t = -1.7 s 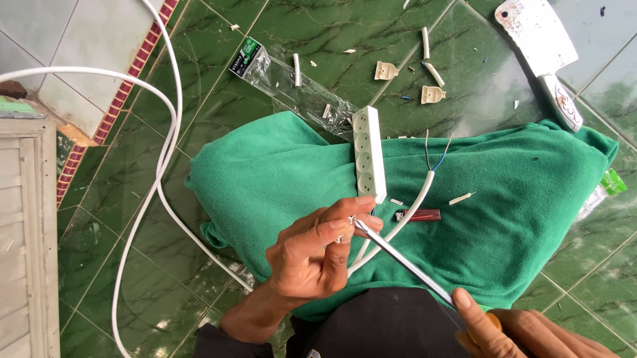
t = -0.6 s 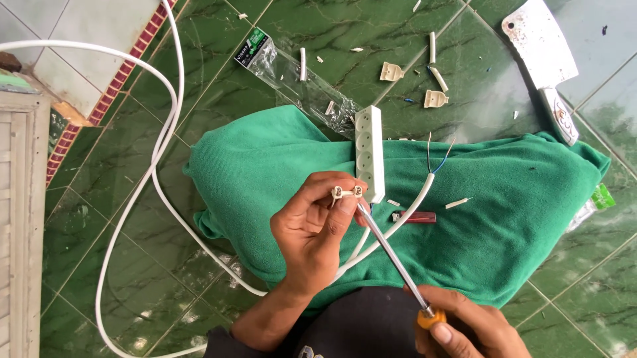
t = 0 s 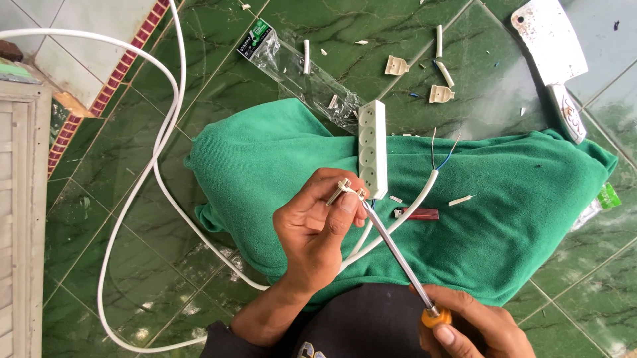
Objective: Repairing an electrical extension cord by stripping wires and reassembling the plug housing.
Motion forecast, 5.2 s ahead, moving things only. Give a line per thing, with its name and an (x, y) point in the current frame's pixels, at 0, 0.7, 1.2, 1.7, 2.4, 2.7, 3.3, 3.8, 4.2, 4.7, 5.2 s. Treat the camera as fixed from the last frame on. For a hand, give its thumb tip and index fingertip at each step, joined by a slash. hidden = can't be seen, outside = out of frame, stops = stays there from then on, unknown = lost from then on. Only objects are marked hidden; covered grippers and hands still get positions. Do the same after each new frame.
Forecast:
white two-pin plug insert: (347, 189) (352, 193) (352, 199) (361, 218) (360, 215) (352, 191) (225, 157) (311, 155) (526, 177) (538, 198) (542, 196)
orange and black screwdriver: (424, 297) (431, 298) (433, 299) (445, 306) (442, 306) (452, 296) (485, 235) outside outside outside outside
left hand: (350, 197)/(356, 183) (355, 202)/(357, 182) (359, 204)/(361, 184) (363, 215)/(366, 199) (361, 212)/(364, 194) (351, 193)/(356, 182) (234, 162)/(226, 149) (312, 164)/(310, 144) (522, 188)/(532, 177) (528, 204)/(547, 187) (529, 204)/(552, 184)
right hand: (441, 333)/(425, 297) (438, 330)/(435, 289) (440, 331)/(436, 290) (460, 342)/(448, 294) (463, 344)/(451, 301) (455, 329)/(454, 276) (481, 283)/(504, 235) (633, 276)/outside outside outside outside

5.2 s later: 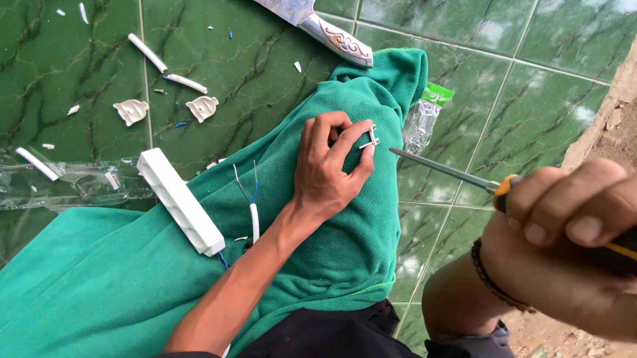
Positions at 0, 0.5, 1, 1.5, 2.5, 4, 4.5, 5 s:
white two-pin plug insert: (371, 138) (369, 139) (367, 138) (366, 139) (368, 135) (366, 128) stops
orange and black screwdriver: (503, 191) (480, 170) (471, 168) (464, 157) (456, 166) (462, 193) (471, 190) (481, 200)
left hand: (368, 150)/(369, 123) (367, 151)/(360, 125) (366, 149)/(358, 126) (367, 147)/(359, 127) (366, 142)/(360, 121) (366, 137)/(356, 117) stops
right hand: outside/(579, 242) outside/(588, 173) outside/(565, 172) (632, 237)/(555, 172) (621, 263)/(554, 201) (578, 282)/(553, 275) (548, 252)/(553, 266) unknown

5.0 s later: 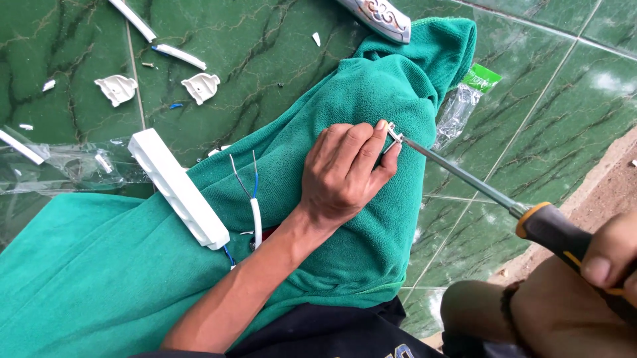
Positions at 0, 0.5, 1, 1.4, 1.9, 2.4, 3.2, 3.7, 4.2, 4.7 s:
white two-pin plug insert: (393, 134) (393, 136) (393, 134) (394, 136) (403, 137) (261, 200) (245, 202) (343, 193) (355, 178) (367, 164)
orange and black screwdriver: (519, 225) (524, 228) (510, 213) (535, 196) (589, 153) outside (261, 1) stops
steel cleaver: (368, 10) (368, 10) (368, 10) (368, 10) (368, 10) (368, 10) (368, 10) outside (517, 105) (587, 224)
left hand: (393, 143)/(384, 122) (393, 143)/(383, 122) (394, 142)/(386, 121) (394, 142)/(385, 123) (403, 152)/(397, 133) (261, 202)/(249, 199) (243, 204)/(236, 204) (341, 196)/(334, 197) (358, 216)/(365, 200) (372, 174)/(370, 166)

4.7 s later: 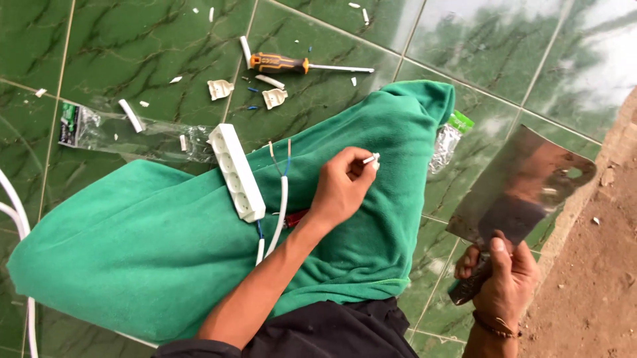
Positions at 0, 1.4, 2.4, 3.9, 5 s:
white two-pin plug insert: (372, 159) (351, 173) (349, 173) (346, 176) (347, 170)
steel cleaver: (518, 194) (414, 239) (413, 239) (425, 235) (424, 239)
left hand: (376, 165)/(374, 161) (353, 179)/(353, 160) (352, 178)/(351, 160) (350, 181)/(348, 169) (351, 179)/(354, 168)
right hand: (497, 242)/(494, 236) (431, 289)/(424, 290) (429, 287)/(423, 291) (456, 287)/(455, 273) (469, 298)/(472, 270)

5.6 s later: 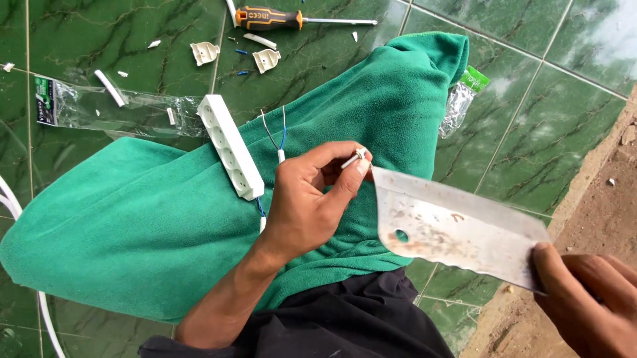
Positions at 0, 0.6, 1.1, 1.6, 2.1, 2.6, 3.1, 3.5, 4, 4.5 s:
white two-pin plug insert: (357, 155) (266, 169) (262, 194) (263, 197) (266, 198) (267, 197) (274, 191) (224, 166) (171, 49) (195, 4)
steel cleaver: (468, 229) (393, 230) (372, 239) (375, 241) (380, 239) (393, 235) (413, 237) (386, 160) outside outside
left hand: (361, 166)/(367, 156) (267, 178)/(269, 164) (266, 202)/(264, 186) (269, 203)/(265, 187) (269, 205)/(266, 186) (273, 203)/(273, 187) (280, 201)/(278, 184) (229, 170)/(231, 159) (168, 46)/(161, 39) (199, 5)/(190, 3)
right hand: (534, 290)/(534, 249) (432, 281)/(433, 266) (416, 277)/(419, 267) (418, 278)/(421, 267) (422, 276)/(424, 266) (456, 271)/(457, 250) (485, 273)/(480, 246) (435, 210)/(450, 179) outside outside

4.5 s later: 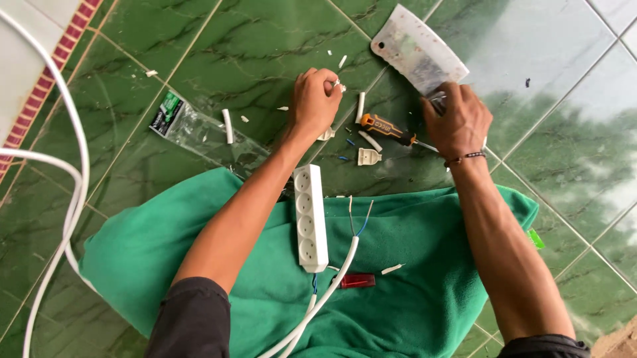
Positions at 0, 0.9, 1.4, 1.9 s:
steel cleaver: (426, 60) (420, 73) stops
long white electrical cable: (68, 237) (67, 243) (57, 262) (75, 218)
left hand: (339, 87)/(334, 83) (318, 315)/(304, 298) (304, 324)/(292, 314) outside
right hand: (423, 101)/(442, 93) (392, 179)/(397, 158) (358, 290)/(350, 277) (383, 297)/(376, 277)

